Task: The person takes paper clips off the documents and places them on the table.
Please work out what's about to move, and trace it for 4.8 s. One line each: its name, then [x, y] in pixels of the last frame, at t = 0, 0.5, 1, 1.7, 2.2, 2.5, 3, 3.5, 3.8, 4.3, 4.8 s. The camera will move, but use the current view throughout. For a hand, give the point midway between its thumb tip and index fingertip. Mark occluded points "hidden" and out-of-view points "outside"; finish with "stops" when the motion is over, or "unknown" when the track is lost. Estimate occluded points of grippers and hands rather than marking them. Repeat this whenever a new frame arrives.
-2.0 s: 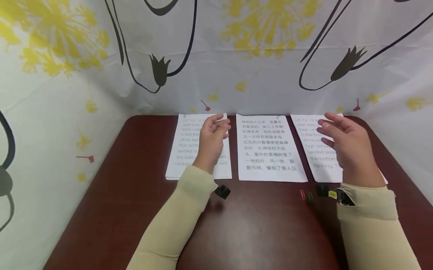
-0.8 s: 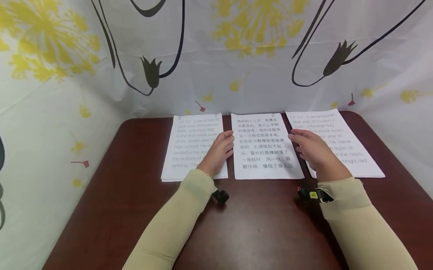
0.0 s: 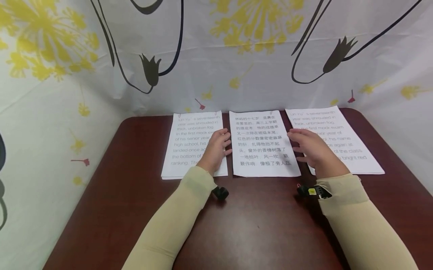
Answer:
document with Chinese text: [262, 143] [261, 146] [260, 148] [258, 150] [256, 152] [256, 150] [255, 147] [256, 139] [252, 138] [246, 140] [248, 140]
red paper clip: [271, 113] [271, 116] [270, 115] [271, 121] [268, 116] [268, 108] [269, 102] [271, 91] [267, 87] [263, 87] [269, 86]
yellow paper clip: hidden hidden hidden hidden hidden hidden [224, 111] [222, 101] [217, 99] [211, 98] [210, 96]
left hand: [232, 130] [231, 131] [231, 131] [232, 131] [229, 130] [228, 127] [225, 125] [223, 122] [216, 118] [208, 111] [210, 108]
right hand: [293, 131] [292, 131] [290, 132] [288, 135] [288, 136] [288, 135] [289, 131] [294, 127] [291, 125] [286, 127] [290, 122]

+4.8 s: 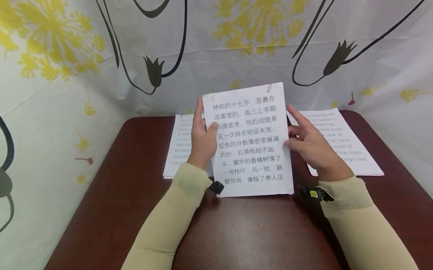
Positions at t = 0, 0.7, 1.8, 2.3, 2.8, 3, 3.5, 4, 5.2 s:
document with Chinese text: [249, 140] [261, 149] [270, 160] stops
red paper clip: [269, 88] [294, 99] [313, 113] [313, 113] [314, 111] [315, 110] [318, 109] [320, 108] [323, 107]
yellow paper clip: [212, 97] [229, 102] [240, 107] stops
left hand: [212, 109] [226, 115] [235, 119] stops
right hand: [290, 123] [310, 109] [313, 111] [314, 111] [316, 110] [317, 109] [321, 107] [322, 107] [326, 105]

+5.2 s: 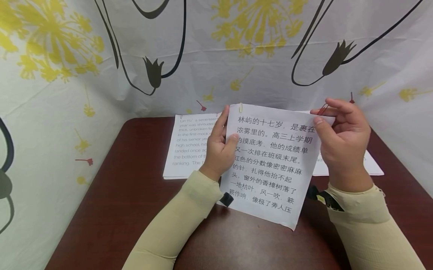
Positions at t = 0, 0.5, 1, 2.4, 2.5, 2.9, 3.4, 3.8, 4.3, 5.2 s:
document with Chinese text: [270, 163] [271, 163] [268, 160] [259, 152] stops
red paper clip: [323, 110] [327, 110] [327, 108] [323, 113] [323, 115] [316, 131] [320, 142] [321, 154] [318, 167] [315, 185]
yellow paper clip: [240, 108] [241, 108] [239, 107] [229, 104] stops
left hand: [236, 120] [236, 121] [234, 120] [225, 116] stops
right hand: [326, 108] [328, 109] [328, 107] [324, 113] [324, 116] [318, 131] [322, 146] [323, 156] [323, 169] [318, 186]

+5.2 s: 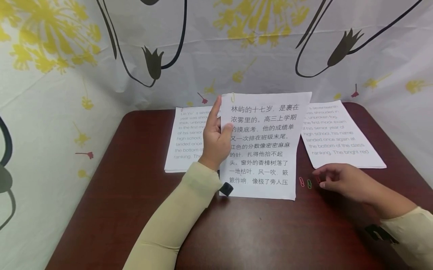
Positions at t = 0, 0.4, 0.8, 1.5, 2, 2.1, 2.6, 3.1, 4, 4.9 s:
right hand: [320, 180] [318, 183] [319, 183] [321, 143] [306, 117] [301, 113] [278, 99] [255, 94] [239, 96] [238, 100]

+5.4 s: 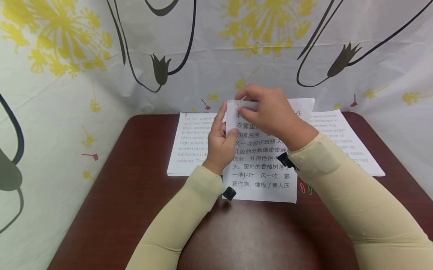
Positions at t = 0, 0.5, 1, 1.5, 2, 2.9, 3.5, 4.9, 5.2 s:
yellow paper clip: [239, 103] [240, 101] [241, 98] [242, 97] [243, 97] [249, 95] [258, 95] [301, 121] [309, 128]
right hand: [242, 104] [243, 103] [244, 99] [245, 96] [246, 95] [252, 92] [260, 92] [304, 121] [312, 127]

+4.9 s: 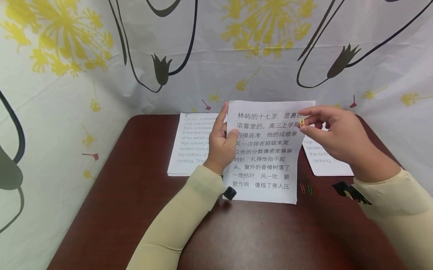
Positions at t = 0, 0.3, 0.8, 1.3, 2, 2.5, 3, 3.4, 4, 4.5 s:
yellow paper clip: [301, 121] [309, 128] [317, 140] [323, 149] [325, 161] [326, 171] [324, 179] [325, 186] [324, 190] [324, 191]
right hand: [304, 121] [312, 127] [321, 141] [327, 150] [330, 162] [330, 171] [328, 180] [327, 188] [328, 185] [317, 149]

